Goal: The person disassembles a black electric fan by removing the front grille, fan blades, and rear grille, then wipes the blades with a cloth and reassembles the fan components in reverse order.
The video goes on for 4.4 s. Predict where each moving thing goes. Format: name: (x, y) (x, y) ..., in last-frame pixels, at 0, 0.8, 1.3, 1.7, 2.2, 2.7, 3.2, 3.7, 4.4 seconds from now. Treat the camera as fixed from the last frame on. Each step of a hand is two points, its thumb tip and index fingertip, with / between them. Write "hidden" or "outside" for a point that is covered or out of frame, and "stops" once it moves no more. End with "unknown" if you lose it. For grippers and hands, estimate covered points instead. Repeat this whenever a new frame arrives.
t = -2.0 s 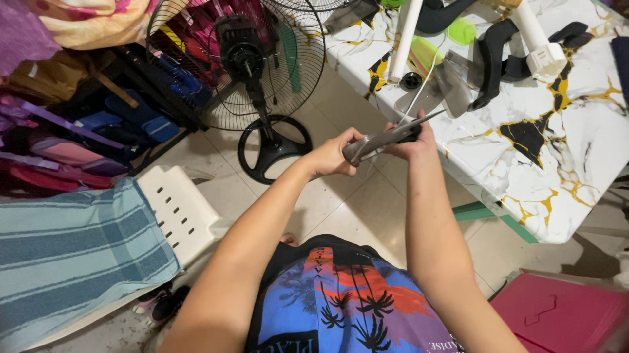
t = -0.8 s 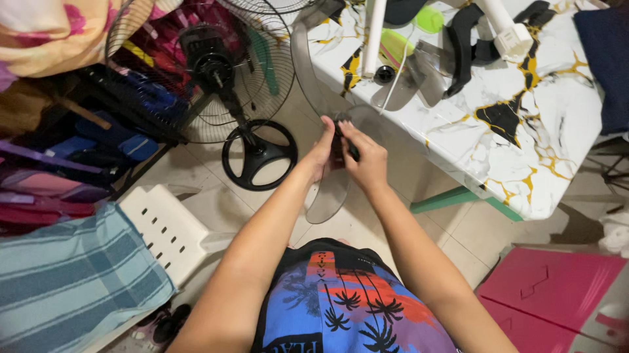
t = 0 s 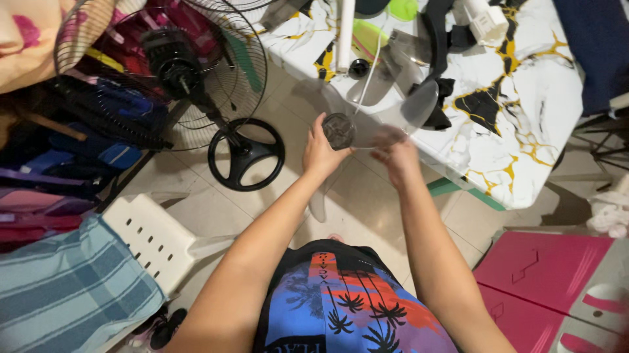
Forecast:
translucent grey three-blade fan propeller: (338, 130) (285, 133) (260, 131) (246, 122) (247, 119) (245, 122) (239, 114) (240, 114) (244, 122)
left hand: (353, 150)/(320, 116) (259, 145)/(255, 127) (225, 126)/(221, 121) (216, 118)/(218, 111) (227, 121)/(239, 115) (221, 124)/(237, 115) (224, 120)/(234, 111) (226, 120)/(233, 114) (223, 112)/(228, 113)
right hand: (386, 137)/(388, 122) (273, 149)/(291, 117) (248, 147)/(265, 117) (237, 129)/(258, 111) (229, 131)/(248, 108) (232, 135)/(256, 111) (226, 125)/(254, 104) (222, 125)/(250, 102) (233, 137)/(254, 111)

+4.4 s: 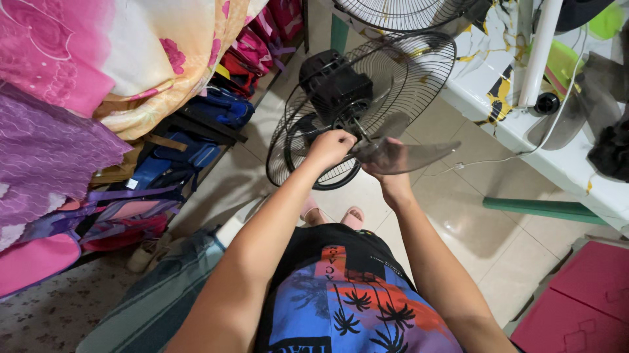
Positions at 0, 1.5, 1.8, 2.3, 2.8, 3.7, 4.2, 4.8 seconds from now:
translucent grey three-blade fan propeller: (374, 152) (367, 142) (371, 144) (396, 154) (424, 154) (419, 157) (391, 155) (376, 151)
left hand: (353, 141)/(355, 140) (350, 148)/(357, 141) (354, 140)/(362, 132) (384, 145)/(387, 140) (405, 163)/(413, 154) (411, 154)/(407, 150) (378, 144)/(386, 151) (351, 130)/(353, 134)
right hand: (365, 169)/(387, 140) (360, 159)/(387, 133) (370, 157)/(391, 135) (409, 164)/(410, 141) (451, 157)/(427, 146) (436, 168)/(432, 143) (394, 164)/(402, 147) (366, 165)/(388, 142)

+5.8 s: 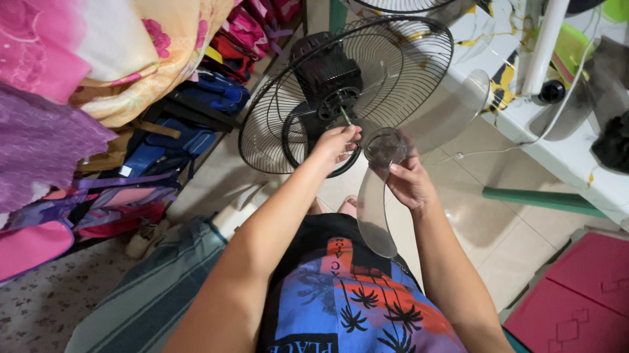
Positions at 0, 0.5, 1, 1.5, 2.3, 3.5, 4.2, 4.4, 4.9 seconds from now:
translucent grey three-blade fan propeller: (385, 148) (423, 160) (470, 165) (480, 161) (465, 161) (469, 148) (378, 136) (377, 134) (371, 138)
left hand: (354, 128)/(359, 130) (404, 158)/(380, 135) (462, 179)/(446, 143) (480, 177)/(453, 144) (459, 168)/(460, 158) (467, 169)/(453, 159) (351, 120)/(354, 123) (358, 116)/(362, 119) (366, 125)/(369, 129)
right hand: (389, 170)/(401, 132) (417, 185)/(442, 147) (465, 193)/(489, 150) (478, 189)/(480, 150) (488, 170)/(457, 154) (479, 141)/(445, 150) (404, 126)/(371, 143) (405, 128)/(367, 141) (396, 135)/(362, 143)

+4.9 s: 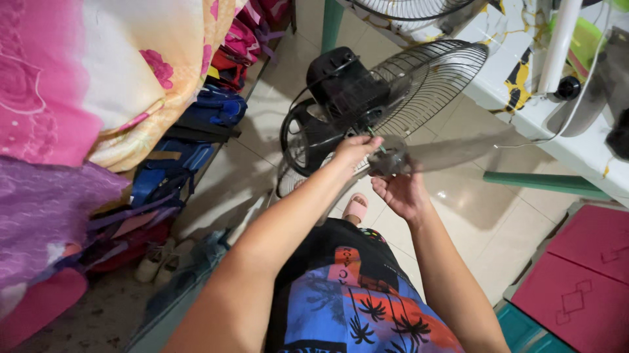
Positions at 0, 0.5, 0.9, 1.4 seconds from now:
translucent grey three-blade fan propeller: (389, 158) (403, 164) (402, 160) (386, 145)
black stand fan with rear grille: (362, 112) (372, 116) (375, 114) (349, 111)
left hand: (380, 140)/(382, 143) (399, 149)/(398, 152) (394, 149)/(398, 152) (372, 145)/(366, 126)
right hand: (417, 155)/(379, 162) (426, 160)/(395, 162) (426, 157)/(404, 164) (402, 138)/(385, 147)

